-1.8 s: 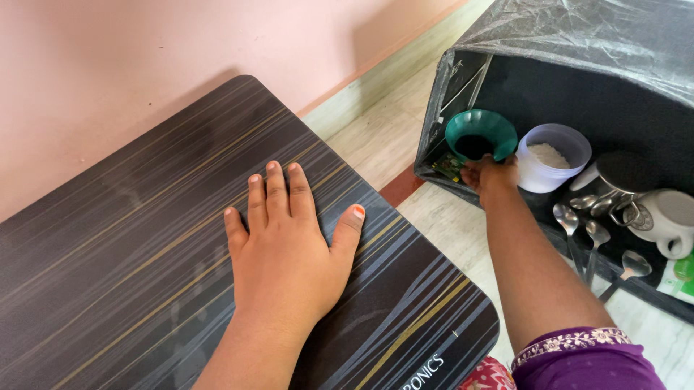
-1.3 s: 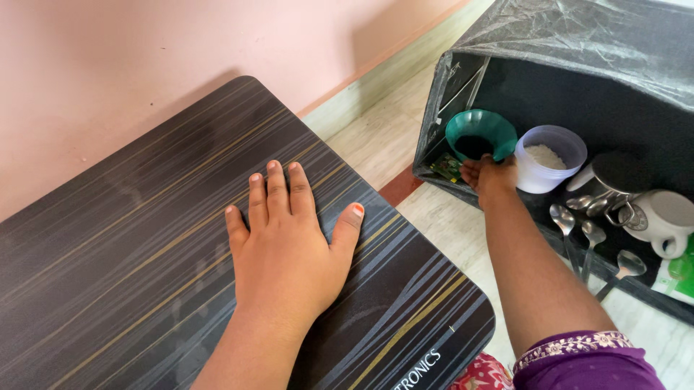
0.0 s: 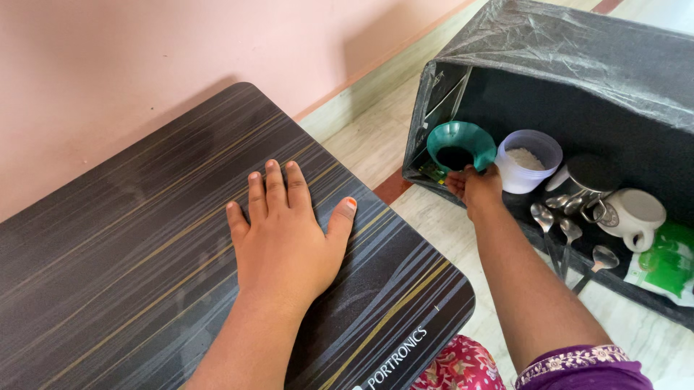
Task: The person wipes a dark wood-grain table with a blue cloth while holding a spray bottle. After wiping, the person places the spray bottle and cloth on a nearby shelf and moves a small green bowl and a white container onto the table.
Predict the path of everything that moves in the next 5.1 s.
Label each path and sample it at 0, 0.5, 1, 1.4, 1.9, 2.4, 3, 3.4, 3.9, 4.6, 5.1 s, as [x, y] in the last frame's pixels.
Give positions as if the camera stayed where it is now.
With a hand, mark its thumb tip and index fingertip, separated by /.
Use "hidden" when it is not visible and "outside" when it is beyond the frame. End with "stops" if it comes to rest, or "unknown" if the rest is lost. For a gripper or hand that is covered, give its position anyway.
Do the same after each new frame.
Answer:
green plastic bowl: [461, 147] [462, 152] [465, 154] [473, 156] [475, 161] [481, 167] [479, 167] [479, 167] [484, 166] [494, 164] [498, 164]
right hand: [469, 167]/[472, 163] [471, 171]/[475, 166] [477, 173]/[483, 166] [486, 174]/[490, 168] [490, 182]/[497, 172] [496, 189]/[502, 180] [496, 189]/[502, 180] [499, 188]/[506, 179] [505, 188]/[507, 178] [518, 187]/[516, 173] [525, 187]/[518, 176]

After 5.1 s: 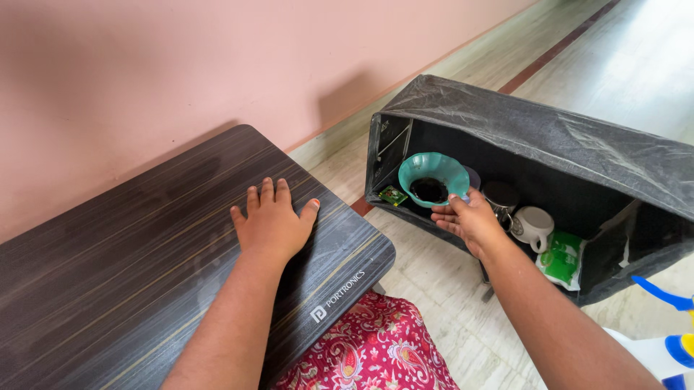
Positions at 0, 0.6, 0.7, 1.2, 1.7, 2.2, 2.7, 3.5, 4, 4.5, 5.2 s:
green plastic bowl: [433, 179] [429, 179] [428, 179] [424, 175] [413, 171] [399, 169] [375, 151] [319, 150] [288, 159] [248, 167] [204, 178]
left hand: [315, 204]/[278, 180] [302, 220]/[269, 191] [298, 225]/[266, 195] [276, 239]/[239, 206] [239, 254]/[209, 221] [224, 258]/[198, 227] stops
right hand: [452, 195]/[449, 189] [450, 194]/[444, 190] [449, 194]/[444, 189] [447, 190]/[442, 184] [436, 182]/[430, 178] [424, 179]/[417, 179] [400, 161]/[392, 161] [346, 157]/[340, 156] [315, 166]/[311, 163] [275, 180]/[279, 168] [233, 188]/[237, 179]

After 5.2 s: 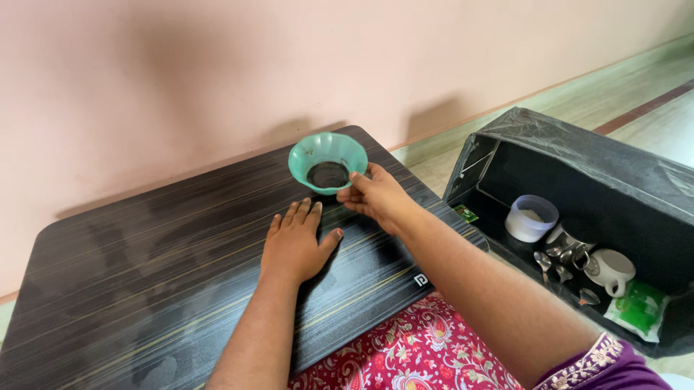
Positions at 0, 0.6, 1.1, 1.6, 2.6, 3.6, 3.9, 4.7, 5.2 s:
green plastic bowl: [327, 163] [330, 165] [318, 171] [285, 182] [216, 196] [143, 216] [111, 225] [60, 224] [60, 226]
left hand: [338, 234]/[315, 204] [341, 235]/[316, 204] [268, 244]/[238, 218] [163, 277]/[132, 257] [126, 305]/[87, 283] [128, 302]/[82, 282] stops
right hand: [353, 174]/[350, 169] [357, 172]/[356, 167] [347, 176]/[345, 171] [316, 185]/[319, 178] [251, 196]/[263, 187] [182, 210]/[188, 207] [152, 217]/[154, 217] [101, 216]/[103, 221] [100, 217]/[104, 223]

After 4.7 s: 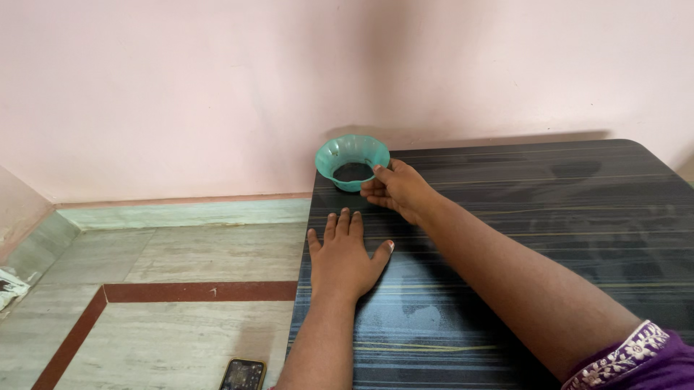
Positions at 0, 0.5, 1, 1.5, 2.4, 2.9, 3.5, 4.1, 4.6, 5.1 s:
right hand: [377, 164]/[370, 169] [375, 165]/[370, 170] [388, 174]/[398, 169] [411, 202]/[427, 165] [514, 244]/[532, 204] [530, 248]/[545, 207] [611, 252]/[637, 203] outside outside outside

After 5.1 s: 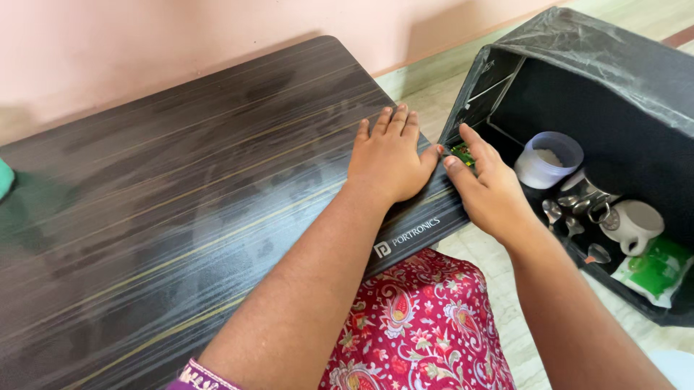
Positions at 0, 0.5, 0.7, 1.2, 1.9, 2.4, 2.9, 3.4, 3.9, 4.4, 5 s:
right hand: [452, 164]/[466, 129] [464, 158]/[473, 137] [476, 165]/[488, 150] [528, 164]/[538, 154] [534, 174]/[542, 165] [534, 179]/[540, 175] [559, 166]/[556, 179] [561, 163]/[565, 179] [553, 166]/[558, 174] [552, 165]/[551, 170] [551, 168]/[556, 174]

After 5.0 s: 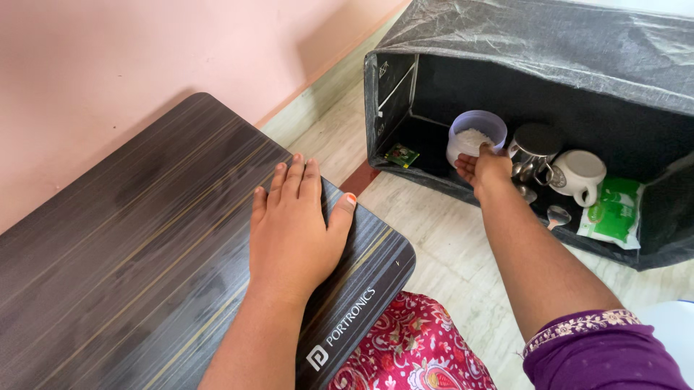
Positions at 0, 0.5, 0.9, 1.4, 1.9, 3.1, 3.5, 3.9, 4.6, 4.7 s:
translucent container of white granules: [475, 139] [474, 142] [477, 146] [479, 149] [480, 150] [461, 146] [452, 142] [445, 140] [415, 141] [410, 142]
left hand: [347, 196]/[306, 160] [349, 196]/[309, 158] [348, 196]/[308, 158] [348, 193]/[307, 157] [345, 197]/[306, 160] [281, 269]/[250, 217] [261, 290]/[232, 235] [221, 317]/[198, 261] [162, 345]/[146, 288] [151, 343]/[140, 289]
right hand: [486, 145]/[493, 147] [486, 146]/[491, 150] [491, 149]/[487, 151] [492, 151]/[486, 154] [497, 152]/[488, 154] [485, 142]/[473, 144] [479, 137]/[466, 142] [471, 134]/[460, 137] [445, 131]/[433, 135] [439, 132]/[428, 136]

